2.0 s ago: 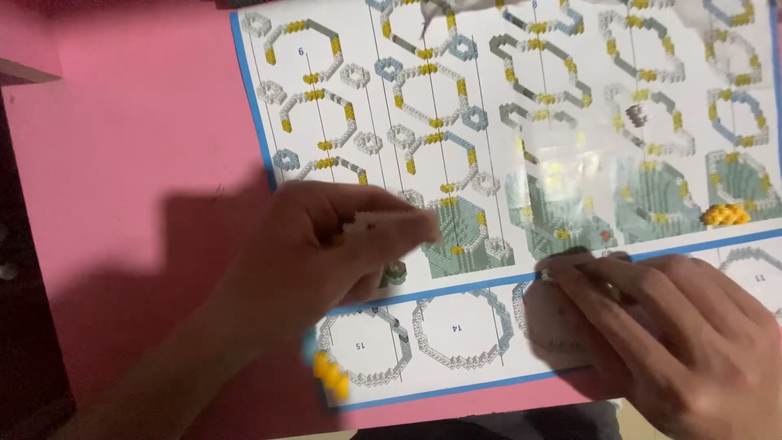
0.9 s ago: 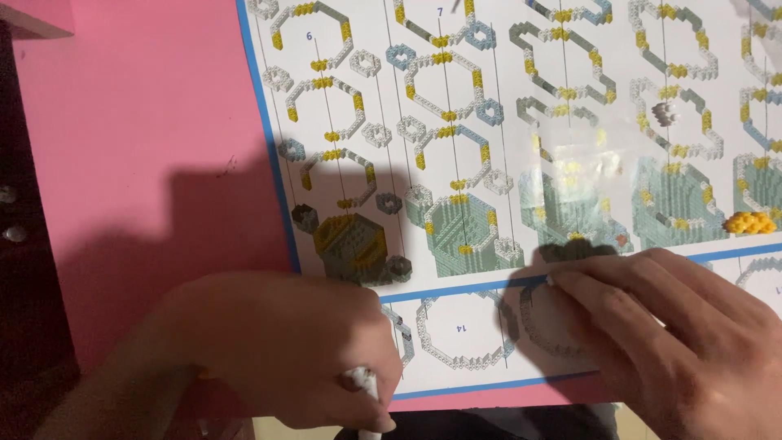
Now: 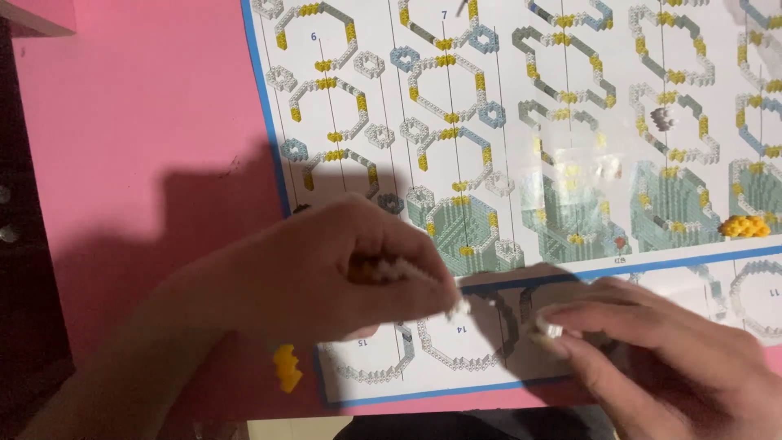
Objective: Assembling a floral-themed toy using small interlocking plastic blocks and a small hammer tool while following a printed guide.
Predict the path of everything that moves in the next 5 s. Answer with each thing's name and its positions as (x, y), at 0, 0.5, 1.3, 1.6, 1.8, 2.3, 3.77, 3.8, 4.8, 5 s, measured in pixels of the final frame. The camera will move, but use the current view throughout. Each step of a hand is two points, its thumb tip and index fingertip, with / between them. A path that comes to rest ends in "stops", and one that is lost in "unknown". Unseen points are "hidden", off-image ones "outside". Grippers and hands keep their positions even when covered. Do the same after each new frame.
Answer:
curved white, yellow and blue block strip: (373, 269) (382, 256) (488, 237) (525, 230) (525, 230) (525, 230) (525, 230) (525, 230) (428, 377) (453, 368)
small white block: (549, 328) (503, 308) (746, 264) (765, 282) (750, 281) (765, 278) (730, 285) (730, 283) (705, 345) (623, 352)
left hand: (446, 308)/(456, 323) (471, 264)/(455, 304) (508, 346)/(506, 298) (458, 292)/(496, 219) (463, 208)/(469, 188) (490, 188)/(455, 143) (519, 329)/(598, 250) (513, 327)/(588, 252) (478, 257)/(464, 287) (503, 293)/(493, 294)
right hand: (544, 343)/(549, 324) (499, 323)/(498, 309) (733, 279)/(745, 269) (751, 295)/(738, 287) (737, 286)/(727, 279) (746, 273)/(740, 279) (719, 289)/(730, 284) (719, 286)/(731, 280) (700, 353)/(712, 339) (618, 358)/(627, 353)

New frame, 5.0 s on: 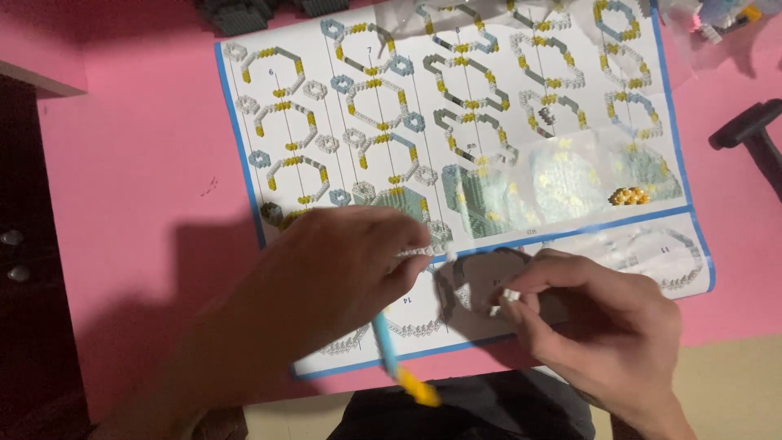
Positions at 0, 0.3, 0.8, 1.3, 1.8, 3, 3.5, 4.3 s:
curved white, yellow and blue block strip: (384, 324) (424, 319) (359, 302) (357, 315) (352, 314) (357, 322) (354, 327) (337, 313)
small white block: (511, 295) (489, 260) (480, 261) (464, 257) (459, 254) (465, 258) (461, 258) (445, 252)
left hand: (418, 257)/(408, 257) (426, 263)/(434, 252) (415, 247)/(433, 263) (423, 258)/(439, 284) (420, 248)/(431, 279) (420, 249)/(445, 262) (421, 248)/(447, 261) (408, 236)/(439, 256)
right hand: (508, 300)/(513, 295) (489, 276)/(493, 268) (483, 270)/(476, 261) (469, 260)/(453, 280) (467, 259)/(448, 278) (476, 265)/(463, 268) (471, 264)/(459, 274) (468, 261)/(459, 260)

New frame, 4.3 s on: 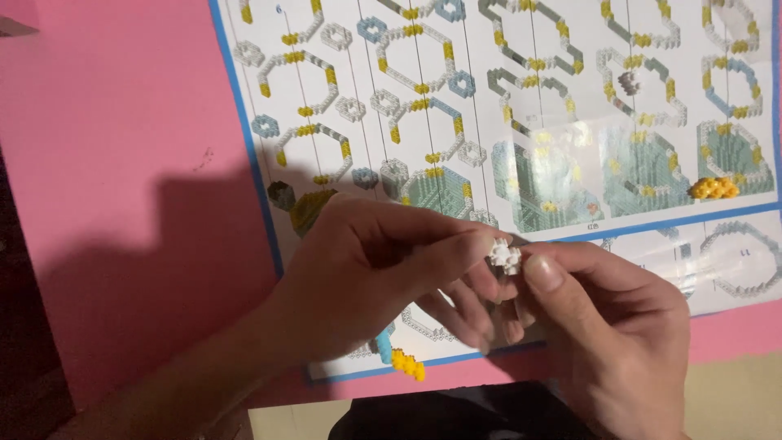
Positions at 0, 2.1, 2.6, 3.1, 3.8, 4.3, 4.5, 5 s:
curved white, yellow and blue block strip: (385, 340) (403, 141) (391, 158) (400, 166) stops
yellow zigzag block cluster: (714, 188) (714, 188) (714, 188) (672, 304) (576, 309) (582, 297) (571, 298) (573, 312)
left hand: (484, 248)/(512, 269) (417, 119)/(392, 163) (432, 139)/(409, 145) (639, 359)/(644, 281) (572, 328)/(606, 310) (584, 306)/(581, 296) (577, 307)/(569, 294) (580, 335)/(571, 326)

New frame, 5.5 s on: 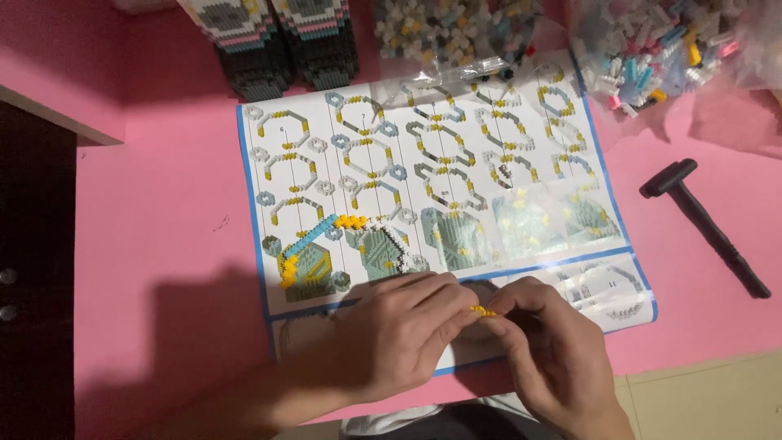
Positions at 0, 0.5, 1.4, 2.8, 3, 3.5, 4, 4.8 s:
curved white, yellow and blue block strip: (351, 221) (351, 221) (351, 221) (340, 239) (313, 280) (342, 216) (437, 269) (455, 209)
yellow zigzag block cluster: (483, 312) (486, 311) (448, 256) (506, 308) (511, 308) (514, 309) (526, 311) (507, 324)
left hand: (475, 313)/(465, 317) (474, 305)/(454, 323) (451, 270)/(450, 244) (371, 245)/(373, 242) (361, 246)/(363, 234) (393, 241)/(402, 247) (457, 266)/(453, 255) (425, 246)/(410, 236)
right hand: (498, 321)/(495, 313) (498, 315)/(499, 319) (522, 63)/(520, 73) (496, 312)/(502, 307) (499, 307)/(505, 301) (501, 310)/(511, 301) (513, 315)/(525, 304) (500, 341)/(513, 322)

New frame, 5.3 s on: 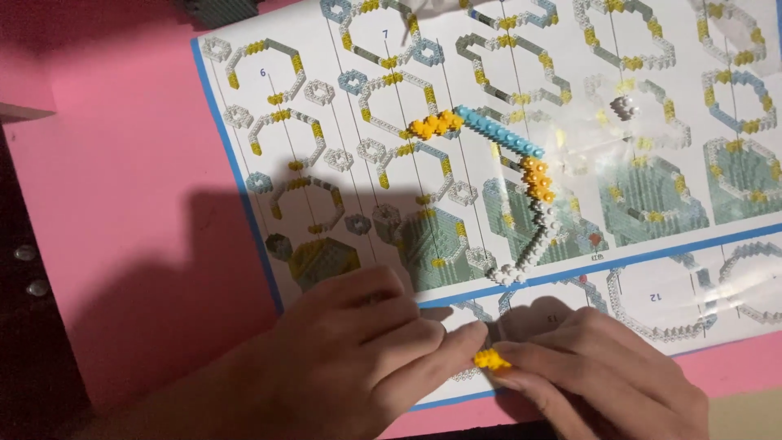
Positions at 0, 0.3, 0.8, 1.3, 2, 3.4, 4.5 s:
yellow zigzag block cluster: (492, 359) (482, 340) (487, 341) (483, 330) (480, 311) (325, 243) hidden
left hand: (460, 359)/(482, 328) (473, 336)/(468, 317) (475, 336)/(463, 324) (472, 324)/(451, 316) (477, 378)/(422, 376) (381, 328)/(370, 335) (459, 395)/(484, 169)
right hand: (499, 363)/(496, 350) (479, 357)/(483, 332) (489, 353)/(498, 337) (480, 344)/(495, 333) (477, 319)/(492, 312) (336, 308)/(358, 280) outside

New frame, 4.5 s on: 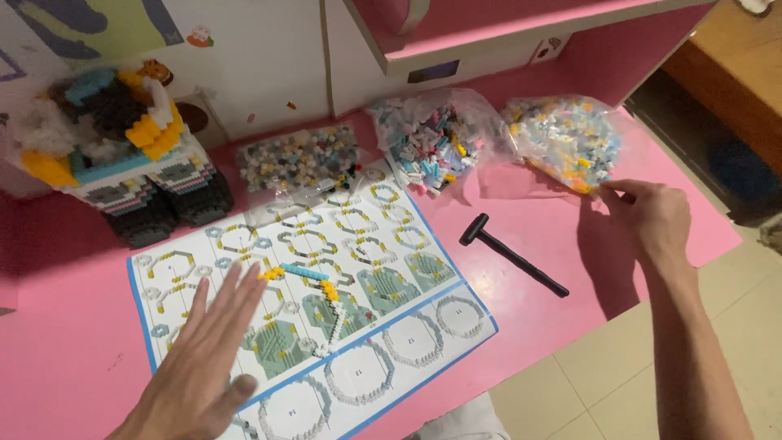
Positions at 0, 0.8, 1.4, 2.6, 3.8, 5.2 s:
small yellow block: hidden hidden hidden hidden (303, 383) (301, 351)
left hand: (256, 389)/(266, 281) (248, 402)/(254, 293) (247, 397)/(249, 294) (242, 323)/(241, 298) (282, 396)/(286, 392) (285, 358)/(298, 348)
right hand: (602, 191)/(605, 186) (603, 187)/(606, 181) (580, 187)/(582, 181) unknown

